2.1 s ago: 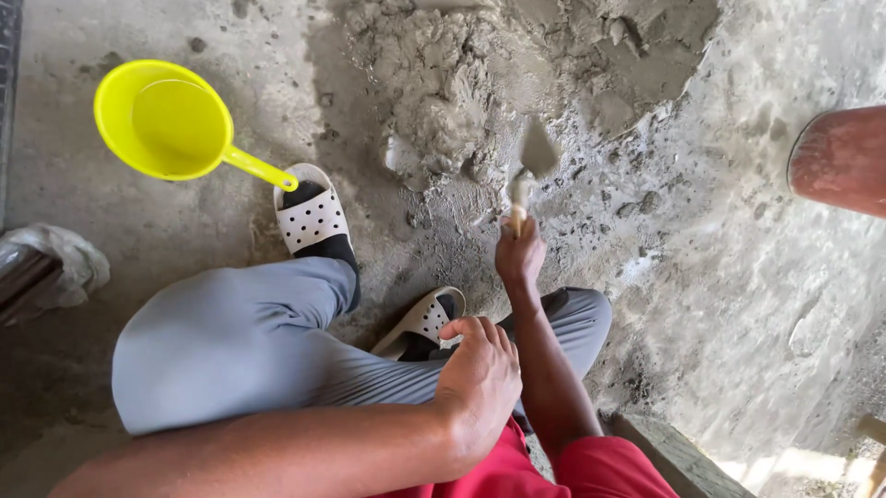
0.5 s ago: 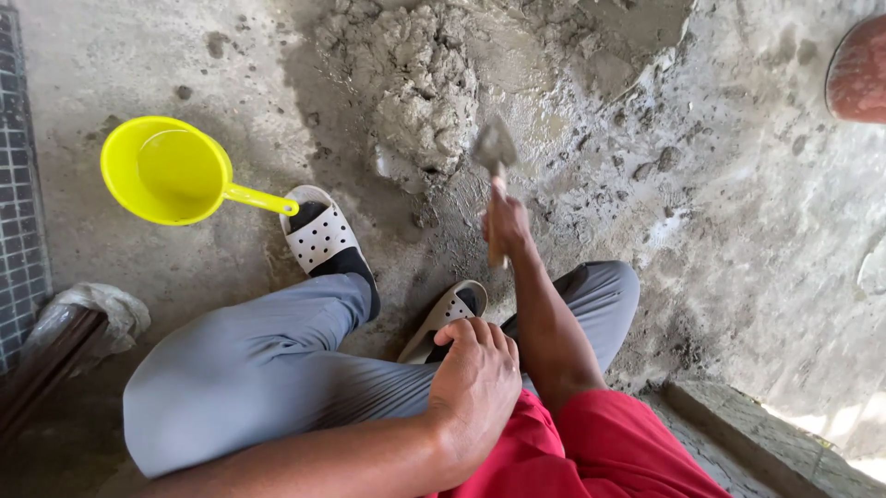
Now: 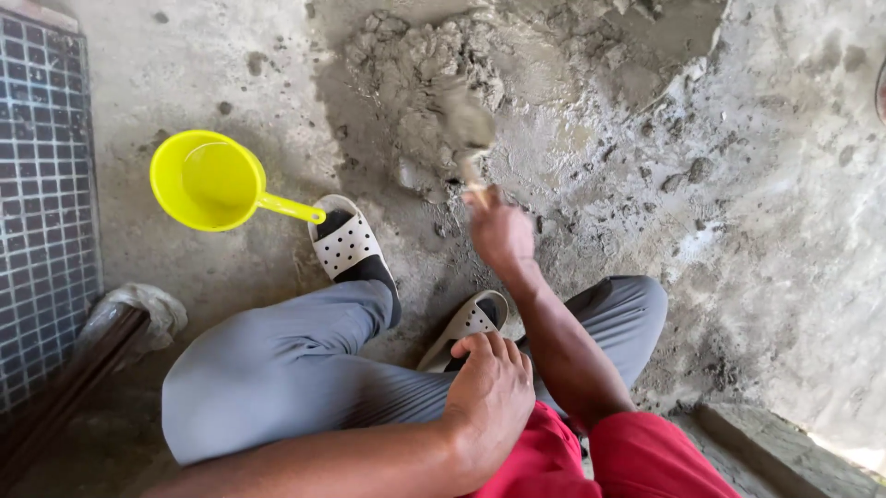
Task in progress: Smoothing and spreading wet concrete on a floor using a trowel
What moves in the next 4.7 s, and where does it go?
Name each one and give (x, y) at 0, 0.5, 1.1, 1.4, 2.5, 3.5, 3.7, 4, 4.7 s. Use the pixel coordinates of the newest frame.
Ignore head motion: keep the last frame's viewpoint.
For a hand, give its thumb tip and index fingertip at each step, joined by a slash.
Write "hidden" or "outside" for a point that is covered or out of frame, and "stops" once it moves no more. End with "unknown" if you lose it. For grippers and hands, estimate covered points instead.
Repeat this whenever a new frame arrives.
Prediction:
wooden-handled trowel: (469, 163) (546, 245) (456, 206) (464, 175) (424, 164) (438, 149) (443, 142) (317, 176) (448, 125)
left hand: (497, 383)/(483, 358) (487, 383)/(476, 358) (494, 382)/(479, 354) (497, 377)/(480, 339) (499, 397)/(478, 366) (487, 390)/(468, 355) (490, 390)/(472, 355) (493, 398)/(458, 370) (482, 389)/(453, 367)
right hand: (476, 196)/(495, 192) (528, 239)/(547, 234) (438, 224)/(446, 231) (443, 208)/(451, 213) (455, 174)/(449, 185) (441, 141)/(437, 166) (452, 156)/(436, 179) (323, 202)/(330, 205) (474, 134)/(471, 135)

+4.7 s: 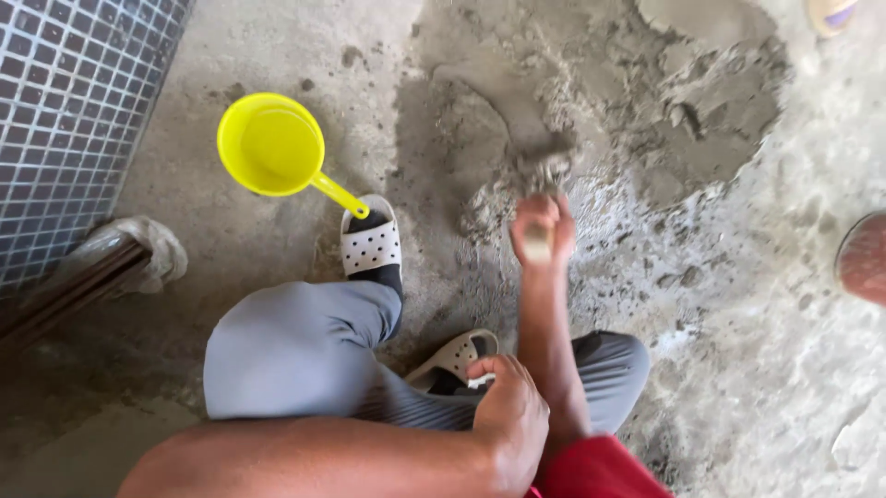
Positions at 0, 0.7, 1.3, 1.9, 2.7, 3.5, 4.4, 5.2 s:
wooden-handled trowel: (541, 173) (615, 216) (608, 198) (614, 138) (611, 215) (542, 235) (566, 164) (640, 243)
left hand: (513, 422)/(489, 393) (497, 425)/(483, 383) (507, 424)/(483, 389) (503, 414)/(481, 390) (514, 410)/(492, 375) (481, 397)/(467, 381) (489, 439)/(484, 433) (526, 480)/(517, 472)
right hand: (560, 188)/(560, 189) (610, 216)/(600, 237) (605, 207)/(604, 228) (611, 151)/(630, 173) (603, 229)/(600, 245) (551, 248)/(549, 257) (581, 163)/(580, 177) (652, 266)/(653, 261)

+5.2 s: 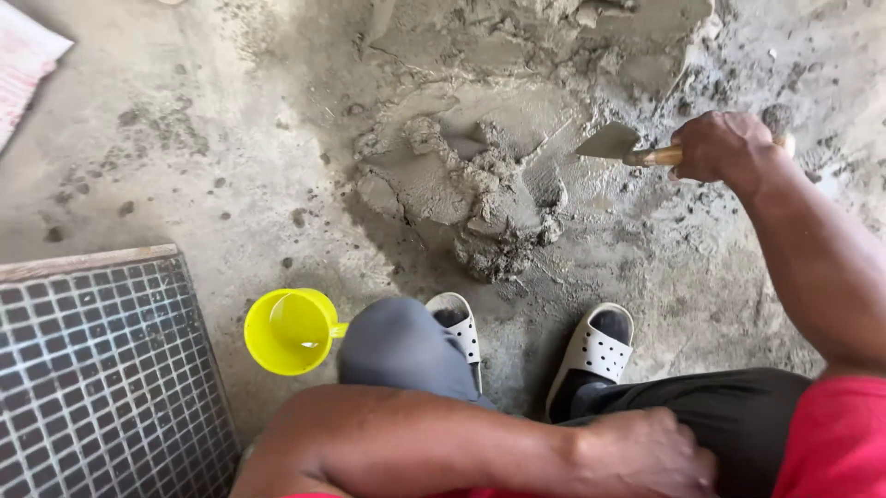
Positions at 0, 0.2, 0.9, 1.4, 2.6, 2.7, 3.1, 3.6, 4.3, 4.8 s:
wooden-handled trowel: (648, 156) (656, 144) (755, 80) (736, 94) hidden hidden hidden (697, 78) (695, 85) hidden
left hand: (683, 484)/(674, 477) (622, 444)/(640, 441) (573, 415)/(605, 394) (456, 399)/(472, 330) (465, 390)/(476, 318) (459, 395)/(476, 321) (457, 393)/(472, 321) (487, 397)/(499, 327) (492, 392)/(505, 320) (504, 395)/(514, 324)
right hand: (677, 167)/(679, 159) (668, 169)/(685, 169) (789, 91)/(800, 105) (770, 117)/(779, 129) unknown

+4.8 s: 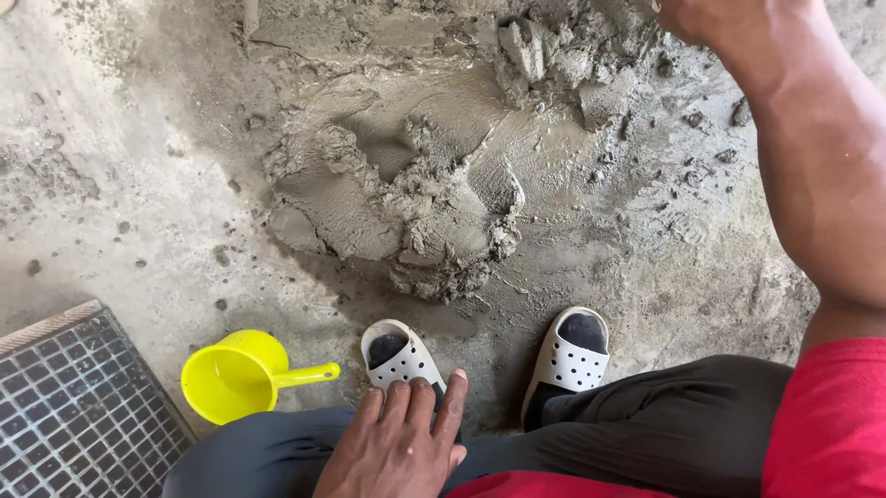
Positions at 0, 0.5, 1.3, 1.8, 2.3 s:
wooden-handled trowel: hidden hidden (542, 26) (533, 119) (510, 148)

